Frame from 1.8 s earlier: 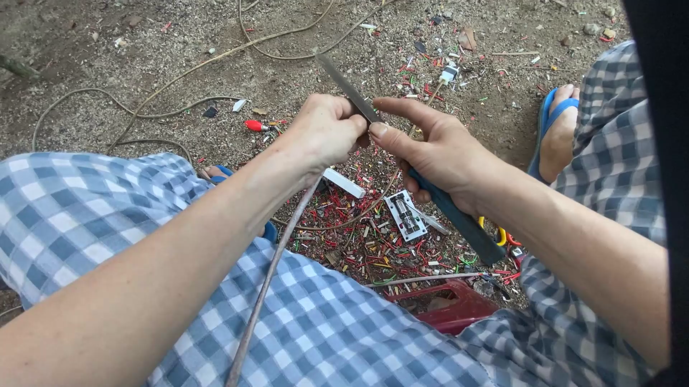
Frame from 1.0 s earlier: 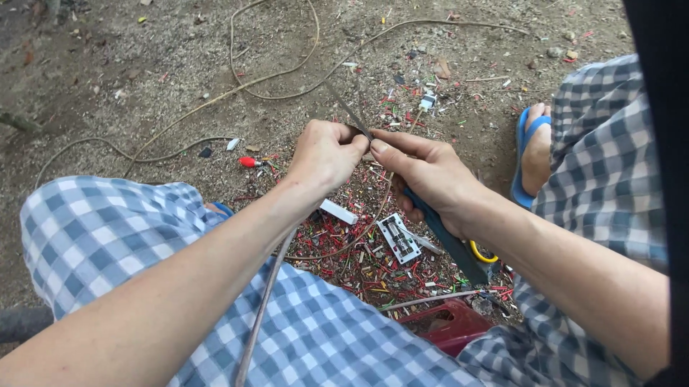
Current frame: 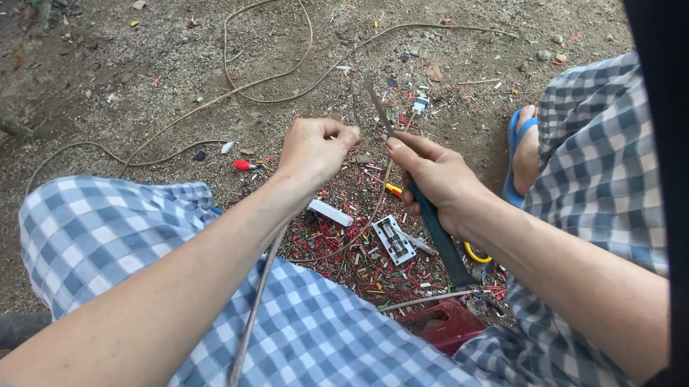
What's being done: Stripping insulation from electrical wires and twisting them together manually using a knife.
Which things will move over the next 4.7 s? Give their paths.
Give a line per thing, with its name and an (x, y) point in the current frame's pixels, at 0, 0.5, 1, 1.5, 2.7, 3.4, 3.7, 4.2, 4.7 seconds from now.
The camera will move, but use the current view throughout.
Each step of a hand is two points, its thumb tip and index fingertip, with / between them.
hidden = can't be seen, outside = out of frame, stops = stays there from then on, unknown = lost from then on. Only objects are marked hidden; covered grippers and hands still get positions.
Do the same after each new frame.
knife with blue handle: (416, 190) (402, 193) (401, 198) (400, 197) (403, 194) (410, 194) (403, 195) (400, 195) (408, 195)
left hand: (355, 136)/(359, 142) (350, 147)/(362, 151) (346, 149)/(359, 159) (343, 147)/(354, 154) (345, 140)/(346, 152) (344, 139)/(351, 149) (346, 137)/(354, 145) (343, 142)/(348, 153) (346, 136)/(352, 147)
right hand: (392, 142)/(400, 135) (371, 148)/(373, 137) (369, 154)/(368, 139) (370, 157)/(367, 138) (371, 151)/(361, 133) (379, 150)/(373, 130) (369, 152)/(365, 129) (366, 157)/(362, 137) (372, 149)/(363, 130)

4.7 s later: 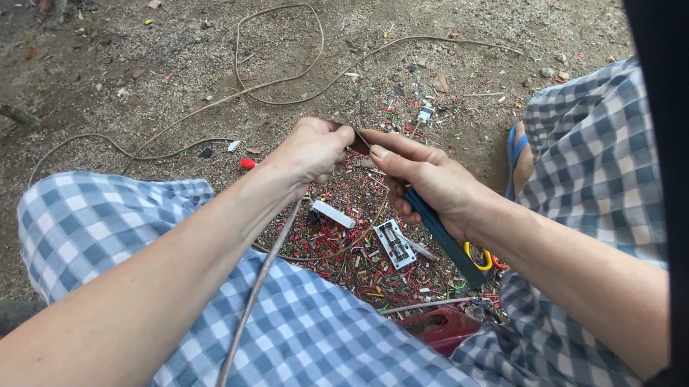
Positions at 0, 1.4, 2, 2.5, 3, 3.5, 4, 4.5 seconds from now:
left hand: (351, 135)/(356, 146) (350, 138)/(355, 148) (351, 134)/(359, 149) (350, 132)/(355, 146) (350, 131)/(356, 142) (352, 140)/(361, 151) (347, 143)/(364, 151) (352, 144)/(369, 152)
right hand: (376, 147)/(368, 129) (372, 149)/(367, 131) (372, 147)/(366, 129) (376, 145)/(365, 129) (380, 145)/(370, 126) (373, 151)/(366, 130) (376, 142)/(368, 127) (388, 137)/(373, 148)

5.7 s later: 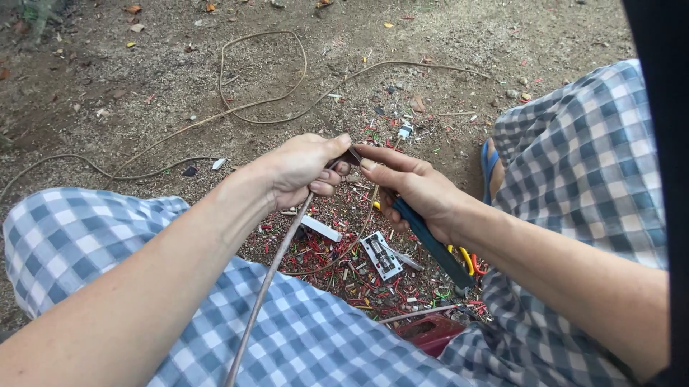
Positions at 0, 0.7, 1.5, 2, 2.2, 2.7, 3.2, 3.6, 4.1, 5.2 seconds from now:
knife with blue handle: (397, 202) (400, 201) (398, 182) (408, 178) (415, 178) (422, 169) (427, 171) (431, 177) (419, 199) (410, 218)
pinkish-grey electrical cable: (277, 261) (274, 265) (248, 286) (284, 277) (294, 270) (304, 268) (289, 265) (289, 262) (281, 277) (275, 279)
left hand: (345, 134)/(349, 161) (350, 131)/(349, 159) (341, 153)/(346, 163) (351, 140)/(369, 158) (353, 149)/(362, 168) (372, 153)/(386, 174) (378, 149)/(388, 175) (379, 149)/(394, 174) (355, 178)/(365, 197) (347, 181)/(361, 197)
right hand: (369, 165)/(362, 147) (372, 162)/(366, 144) (365, 142)/(357, 145) (371, 123)/(365, 150) (366, 156)/(373, 156) (378, 152)/(383, 153) (390, 152)/(397, 163) (400, 156)/(405, 166) (382, 157)/(373, 181) (379, 181)/(357, 187)

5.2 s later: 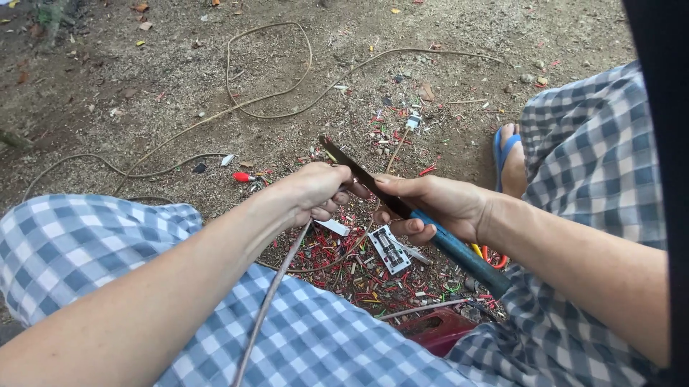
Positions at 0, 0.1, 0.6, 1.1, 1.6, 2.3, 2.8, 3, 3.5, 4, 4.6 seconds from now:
knife with blue handle: (412, 215) (411, 217) (413, 210) (429, 170) (422, 184) (419, 192) (419, 196) (418, 198) (411, 202) (422, 186) (416, 194)
pinkish-grey electrical cable: (278, 278) (277, 278) (279, 281) (296, 265) (291, 259) (286, 265) (285, 265) (285, 269) (295, 275) stops
left hand: (348, 179)/(363, 194) (347, 182)/(362, 196) (345, 171)/(363, 187) (358, 138)/(377, 145) (363, 149)/(374, 154) (361, 156)/(368, 160) (358, 162)/(366, 163) (356, 165)/(368, 166) (358, 169)/(362, 173) (361, 164)/(368, 166) (352, 161)/(356, 164)
right hand: (380, 178)/(358, 185) (379, 181)/(358, 183) (379, 169)/(364, 188) (418, 117)/(374, 129) (400, 155)/(368, 141) (393, 167)/(362, 133) (388, 169)/(363, 137) (386, 170)/(365, 144) (376, 178)/(361, 155) (386, 142)/(369, 149) (384, 168)/(359, 140)

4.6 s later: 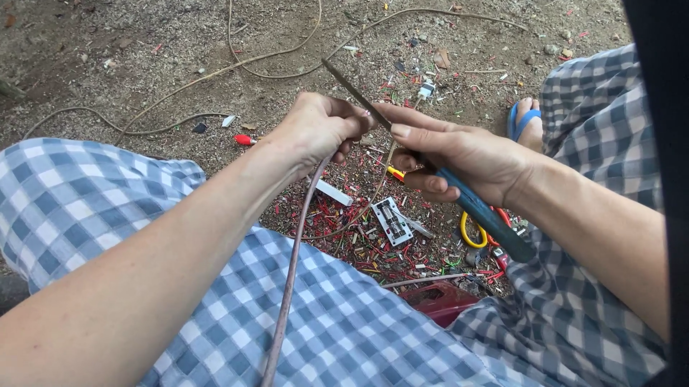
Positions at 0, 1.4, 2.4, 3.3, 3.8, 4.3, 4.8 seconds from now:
knife with blue handle: (433, 163) (422, 161) (440, 156) (427, 153) (430, 153) (451, 151) (459, 151)
pinkish-grey electrical cable: (298, 239) (314, 256) (280, 247) (289, 247) (297, 256) (299, 244) (303, 239)
left hand: (364, 125)/(368, 130) (382, 144)/(387, 145) (376, 140)/(387, 157) (387, 131)/(392, 145) (380, 108)/(391, 130) (368, 105)/(385, 120) (364, 98)/(385, 111)
right hand: (400, 132)/(374, 102) (399, 140)/(400, 140) (399, 131)/(416, 135) (398, 115)/(397, 131) (400, 112)/(398, 117) (440, 72)/(390, 108) (429, 78)/(405, 107)

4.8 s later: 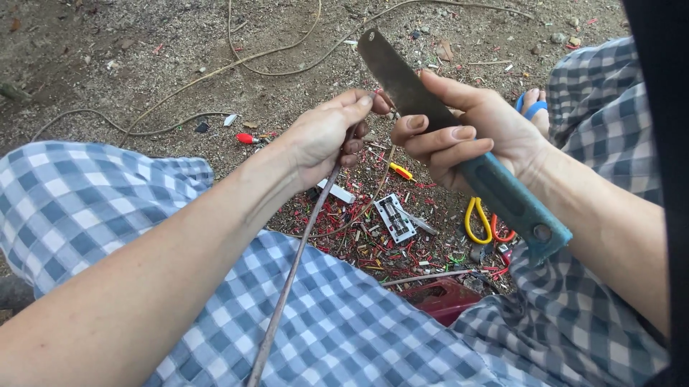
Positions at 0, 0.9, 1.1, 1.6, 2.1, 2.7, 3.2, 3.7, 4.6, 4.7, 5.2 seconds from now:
knife with blue handle: (461, 148) (470, 151) (456, 148) (438, 164) (434, 166) (433, 166) (429, 170) (444, 161) (452, 166) (449, 166) (433, 177)
pinkish-grey electrical cable: (305, 239) (296, 237) (293, 235) (277, 243) (275, 243) (270, 249) (275, 242) (275, 242) (278, 241) stops
left hand: (364, 96)/(386, 108) (368, 99)/(388, 108) (368, 101)/(388, 111) (360, 110)/(379, 109) (363, 116)/(382, 119) (365, 120)/(382, 126) (364, 118)/(383, 117) (364, 111)/(385, 116) (361, 115)/(380, 119) (361, 116)/(382, 120) (363, 127)/(382, 120)
right hand: (429, 74)/(405, 105) (426, 76)/(437, 114) (421, 89)/(381, 98) (403, 123)/(378, 85) (400, 124)/(375, 95) (400, 118)/(375, 104) (393, 127)/(374, 102) (411, 114)/(380, 90) (414, 122)/(379, 95) (411, 124)/(380, 94) (395, 130)/(375, 109)

